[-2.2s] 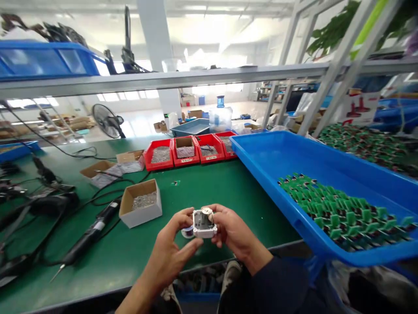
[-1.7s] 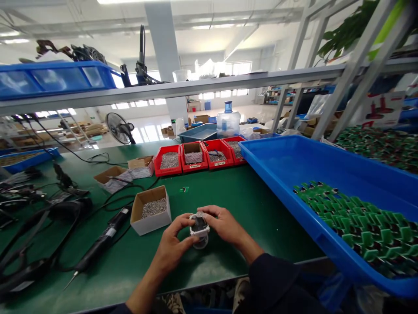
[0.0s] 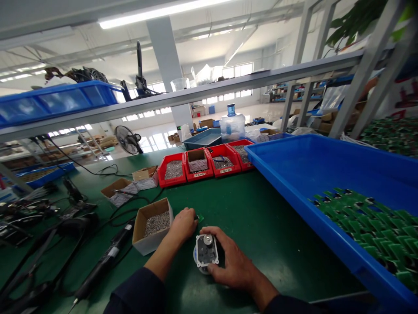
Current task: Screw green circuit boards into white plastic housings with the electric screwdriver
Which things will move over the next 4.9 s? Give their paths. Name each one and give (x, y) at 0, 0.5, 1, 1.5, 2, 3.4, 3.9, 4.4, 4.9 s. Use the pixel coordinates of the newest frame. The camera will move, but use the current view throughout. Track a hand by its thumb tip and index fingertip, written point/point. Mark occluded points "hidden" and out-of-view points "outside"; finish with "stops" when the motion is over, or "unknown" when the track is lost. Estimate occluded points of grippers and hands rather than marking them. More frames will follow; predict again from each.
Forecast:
small green circuit board: (199, 219) (201, 235) (206, 251) stops
left hand: (199, 220)/(195, 217) (195, 232)/(195, 238) (199, 251)/(201, 255) (197, 270)/(200, 255) (182, 245)/(183, 238) (173, 215)/(170, 216) (167, 209)/(167, 211) (197, 251)/(195, 253) (199, 253)/(198, 258)
right hand: (213, 270)/(203, 234) (213, 269)/(202, 232) (211, 265)/(202, 237) (208, 259)/(202, 246) stops

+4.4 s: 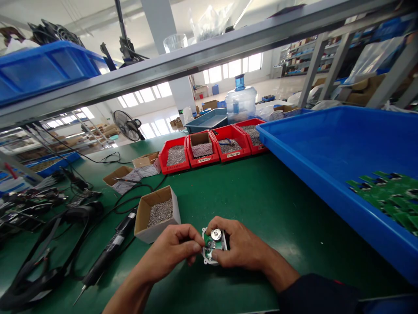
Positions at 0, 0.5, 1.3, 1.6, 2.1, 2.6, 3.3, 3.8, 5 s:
left hand: (203, 247)/(202, 248) (207, 249)/(205, 254) (171, 209)/(170, 211) (169, 197)/(167, 200) (170, 200)/(168, 201) (164, 205)/(165, 203) (206, 248)/(207, 255) (208, 247)/(207, 254) (172, 211)/(174, 210)

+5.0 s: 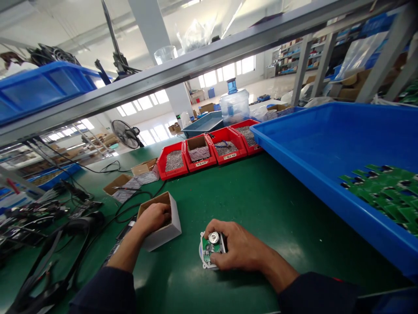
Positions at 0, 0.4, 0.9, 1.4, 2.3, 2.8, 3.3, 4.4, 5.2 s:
left hand: (171, 216)/(173, 216) (168, 209)/(166, 211) (188, 228)/(182, 228) (206, 249)/(208, 250) (209, 247)/(210, 255) (210, 253)/(214, 264) (169, 215)/(168, 214) (208, 246)/(205, 252) (210, 247)/(205, 246)

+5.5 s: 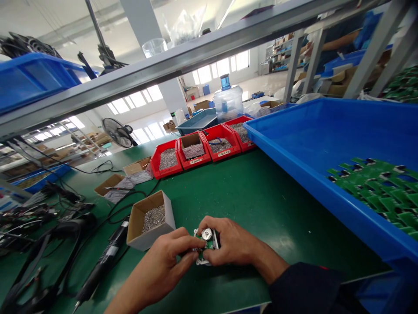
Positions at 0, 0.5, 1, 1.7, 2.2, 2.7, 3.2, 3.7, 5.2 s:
black electric screwdriver: (103, 262) (107, 256) (65, 229) (134, 206) (137, 211) (144, 216) (138, 211) (142, 214) (158, 198)
left hand: (197, 252)/(207, 251) (117, 252)/(111, 240) (88, 222)/(77, 206) (160, 221)/(162, 188) (161, 223)/(161, 191) (173, 233)/(169, 204) (169, 226)/(165, 197) (176, 229)/(172, 201) (196, 221)/(189, 195)

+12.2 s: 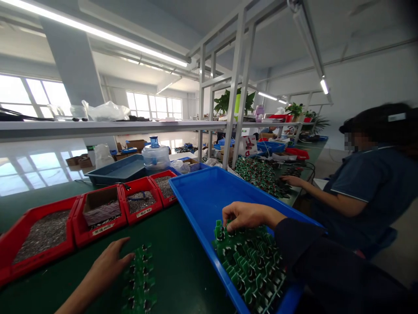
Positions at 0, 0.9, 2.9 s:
green circuit board panel: (236, 243) (213, 207) (132, 280)
right hand: (229, 233)/(225, 229) (210, 183)/(210, 179) (236, 207)/(228, 206)

